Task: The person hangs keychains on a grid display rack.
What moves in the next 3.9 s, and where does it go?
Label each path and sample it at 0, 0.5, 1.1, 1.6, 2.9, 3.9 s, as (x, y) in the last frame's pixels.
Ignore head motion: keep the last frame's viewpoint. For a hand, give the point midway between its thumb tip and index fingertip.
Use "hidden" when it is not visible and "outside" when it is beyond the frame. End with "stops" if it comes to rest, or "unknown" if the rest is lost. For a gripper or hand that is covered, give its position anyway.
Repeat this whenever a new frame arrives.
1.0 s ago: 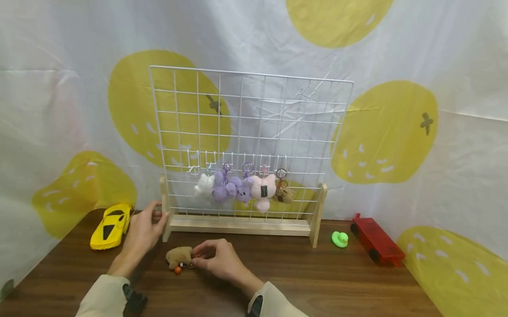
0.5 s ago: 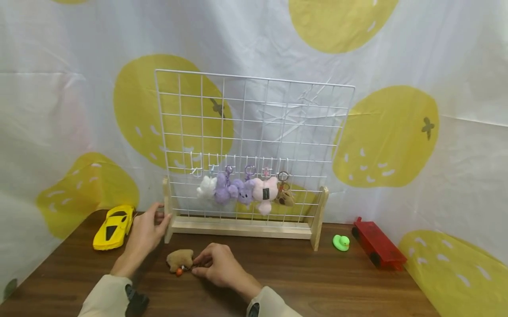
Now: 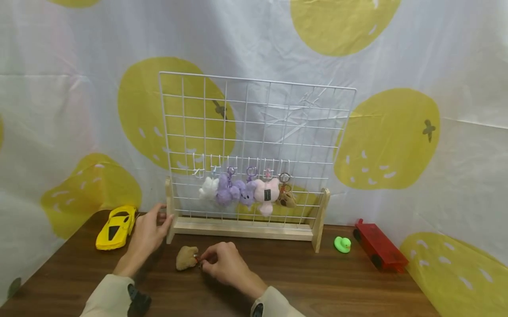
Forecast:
brown plush capybara keychain: (187, 258) (185, 259) (188, 258) (189, 260) (191, 211) (188, 195)
right hand: (208, 257) (210, 256) (210, 245) (204, 240) (204, 185) (200, 175)

